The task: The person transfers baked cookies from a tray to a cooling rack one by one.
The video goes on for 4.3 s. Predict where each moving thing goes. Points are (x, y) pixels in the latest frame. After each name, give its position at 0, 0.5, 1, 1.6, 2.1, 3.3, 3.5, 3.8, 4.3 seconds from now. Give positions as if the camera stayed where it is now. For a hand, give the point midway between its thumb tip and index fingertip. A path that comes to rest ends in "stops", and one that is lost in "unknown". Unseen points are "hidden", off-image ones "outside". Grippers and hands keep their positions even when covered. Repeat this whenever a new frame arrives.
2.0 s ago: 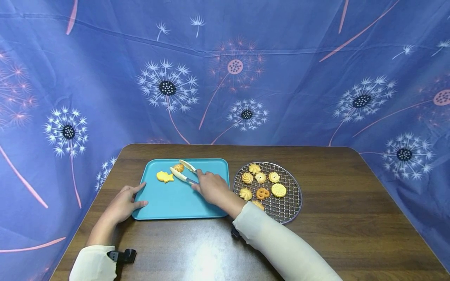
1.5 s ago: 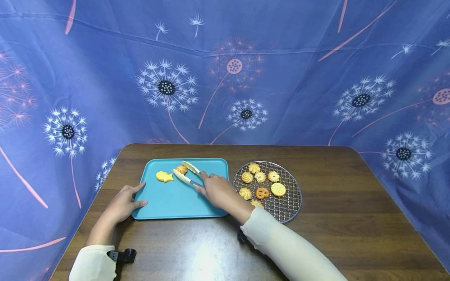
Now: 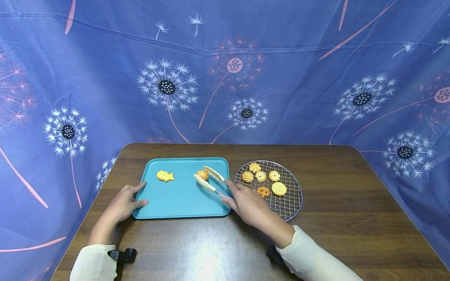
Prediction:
metal tongs with cream tips: (219, 187) (227, 191) (241, 194) (261, 203) (279, 209) (292, 221) (292, 221) (291, 221) (282, 217)
golden-brown swirl cookie: (202, 176) (210, 178) (222, 180) (242, 183) (259, 190) (273, 203) stops
right hand: (228, 191) (237, 195) (251, 199) (271, 206) (289, 216) (306, 230) (306, 231) (305, 230) (295, 225)

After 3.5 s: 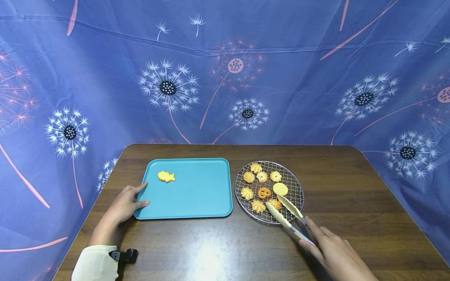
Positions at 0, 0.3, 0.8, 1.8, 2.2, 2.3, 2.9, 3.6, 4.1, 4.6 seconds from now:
metal tongs with cream tips: (293, 222) (293, 221) (283, 218) (243, 208) (230, 202) (226, 200) (208, 196) (190, 192) (186, 188) (186, 187)
right hand: (308, 232) (307, 231) (297, 226) (255, 212) (240, 205) (236, 204) (216, 197) (198, 193) (192, 188) (193, 188)

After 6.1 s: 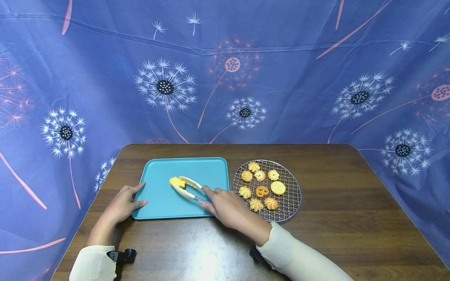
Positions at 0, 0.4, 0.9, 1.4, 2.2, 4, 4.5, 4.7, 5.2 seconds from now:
metal tongs with cream tips: (198, 194) (208, 197) (225, 201) (245, 205) (277, 213) (307, 229) (309, 228) (309, 228) (313, 226)
yellow fish-shaped cookie: (177, 183) (187, 183) (202, 183) (222, 185) (252, 189) (285, 202) stops
right hand: (206, 197) (217, 201) (233, 205) (255, 210) (287, 221) (320, 236) (324, 237) (324, 237) (328, 235)

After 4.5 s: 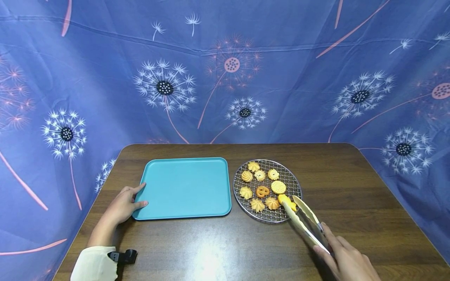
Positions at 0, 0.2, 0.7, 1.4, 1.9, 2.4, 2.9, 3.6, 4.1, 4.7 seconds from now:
metal tongs with cream tips: (309, 228) (309, 228) (314, 225) (320, 223) (323, 220) (325, 215) (326, 211) (325, 203) (323, 197) (321, 194)
right hand: (325, 236) (325, 237) (328, 234) (332, 229) (334, 226) (337, 221) (338, 216) (336, 208) (333, 201) (332, 198)

